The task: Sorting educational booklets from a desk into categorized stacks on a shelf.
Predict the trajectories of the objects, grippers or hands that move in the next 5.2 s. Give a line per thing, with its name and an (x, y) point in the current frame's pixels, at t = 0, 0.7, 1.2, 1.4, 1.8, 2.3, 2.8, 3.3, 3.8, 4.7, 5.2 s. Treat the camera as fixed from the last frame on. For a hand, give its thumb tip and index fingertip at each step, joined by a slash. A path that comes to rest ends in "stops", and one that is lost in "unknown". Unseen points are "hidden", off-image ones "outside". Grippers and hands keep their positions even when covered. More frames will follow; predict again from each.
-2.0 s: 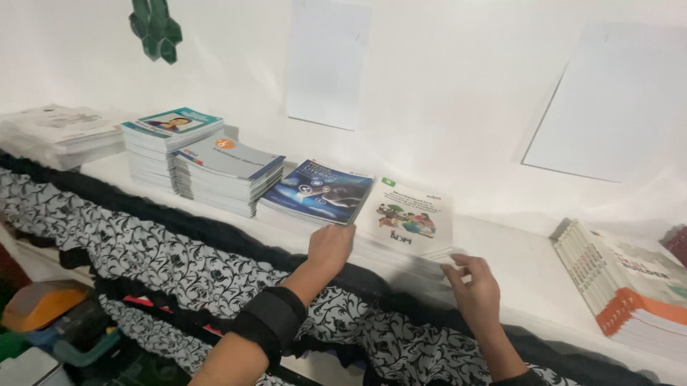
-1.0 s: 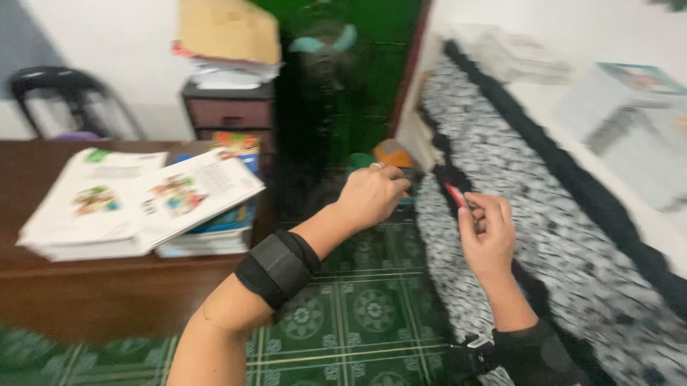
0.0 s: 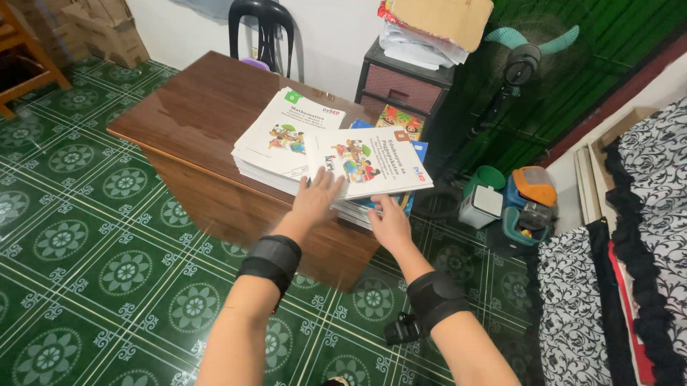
white Edukasyon sa Pagpapakatao booklet: (368, 161) (401, 189) (523, 234) (605, 275) outside outside outside hidden hidden hidden hidden
left hand: (335, 216)/(342, 176) (369, 238)/(386, 214) (447, 252)/(457, 221) (498, 284)/(513, 252) outside outside outside outside outside outside outside
right hand: (370, 209)/(374, 198) (421, 228)/(426, 220) (547, 297)/(554, 285) (619, 354)/(628, 342) outside outside unknown

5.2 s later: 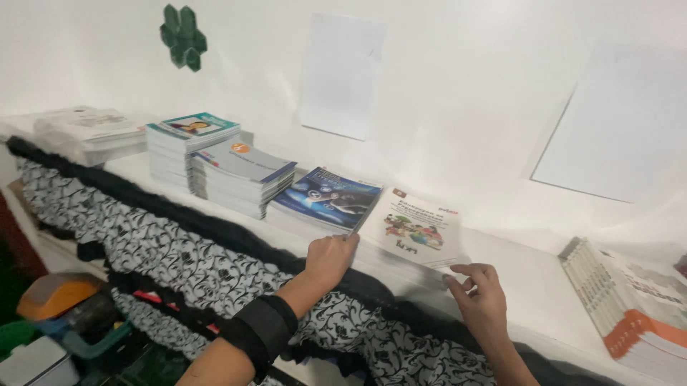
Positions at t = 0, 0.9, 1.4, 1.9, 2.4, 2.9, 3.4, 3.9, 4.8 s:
white Edukasyon sa Pagpapakatao booklet: hidden hidden hidden hidden hidden outside (143, 338) (358, 256) (427, 238)
left hand: (348, 246)/(351, 239) outside unknown
right hand: (448, 280)/(453, 268) outside outside outside outside outside (254, 375)/(255, 351) (422, 320)/(418, 299) (486, 288)/(482, 283)

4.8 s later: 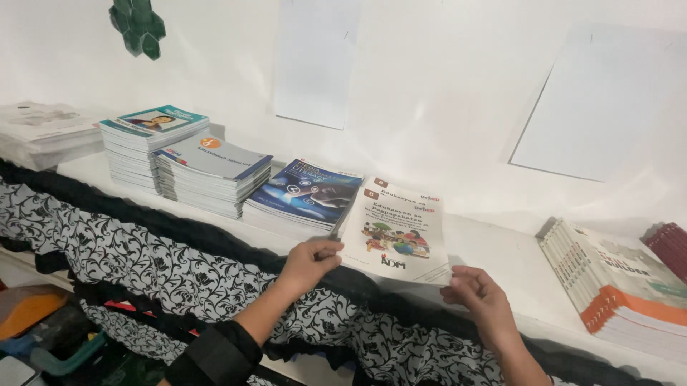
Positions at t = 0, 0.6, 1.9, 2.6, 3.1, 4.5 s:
white Edukasyon sa Pagpapakatao booklet: (397, 233) (397, 221) (400, 215) (409, 215) stops
left hand: (339, 259)/(340, 247) (335, 237)/(342, 232) (336, 230)/(336, 234) (269, 274)/(271, 259) outside unknown
right hand: (456, 278)/(453, 273) (435, 272)/(435, 263) (435, 268)/(438, 261) (370, 276)/(371, 265) outside unknown

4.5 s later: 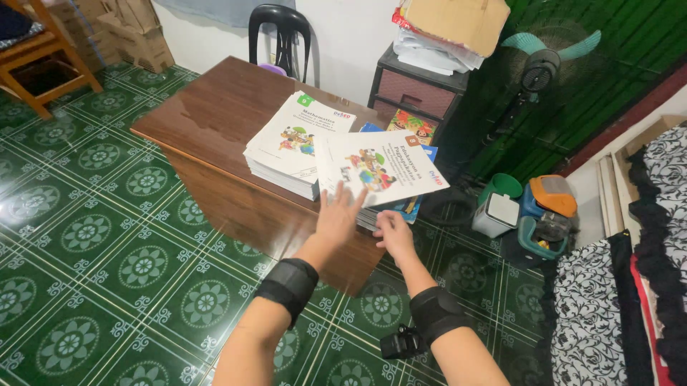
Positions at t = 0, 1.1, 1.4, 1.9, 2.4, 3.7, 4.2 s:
white Edukasyon sa Pagpapakatao booklet: (380, 168) (574, 281) outside outside hidden hidden hidden
left hand: (351, 216)/(364, 188) (470, 279)/(472, 249) (570, 350)/(601, 340) outside outside outside outside
right hand: (380, 215)/(381, 213) (587, 354)/(587, 340) outside outside unknown

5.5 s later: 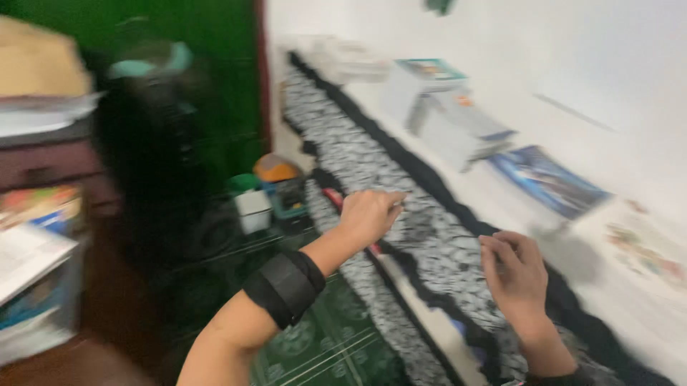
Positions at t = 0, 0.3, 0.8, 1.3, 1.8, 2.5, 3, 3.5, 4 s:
white Edukasyon sa Pagpapakatao booklet: (26, 259) (26, 259) (26, 259) (9, 270) (55, 271) (200, 235) (366, 224) (553, 266) (646, 295)
left hand: (400, 210)/(403, 197) (237, 221)/(239, 211) outside outside (74, 342)/(56, 300) (116, 310)/(90, 274) (280, 282)/(291, 239) (448, 286)/(470, 249) (545, 285)/(571, 265)
right hand: (485, 248)/(484, 240) (319, 238)/(314, 232) (87, 300)/(78, 294) (44, 328)/(40, 314) (82, 302)/(88, 298) (238, 268)/(238, 258) (399, 285)/(400, 272) (594, 354)/(593, 338) outside

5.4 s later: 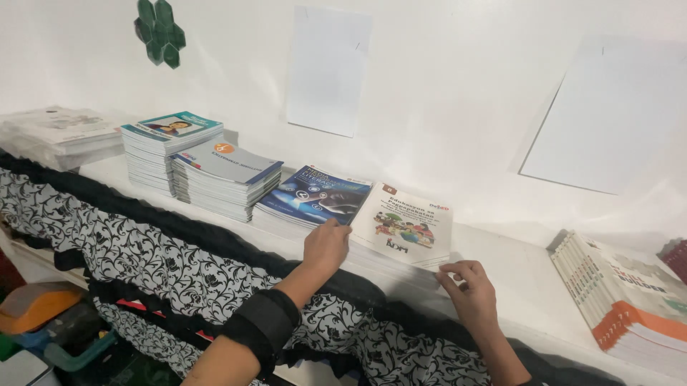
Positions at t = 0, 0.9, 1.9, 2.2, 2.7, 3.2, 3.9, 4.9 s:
left hand: (346, 237)/(350, 233) (347, 233)/(342, 236) (331, 240)/(330, 242) (267, 273)/(266, 268) outside unknown
right hand: (438, 275)/(442, 269) (439, 273)/(440, 266) (438, 277)/(443, 262) (381, 284)/(383, 270) outside unknown

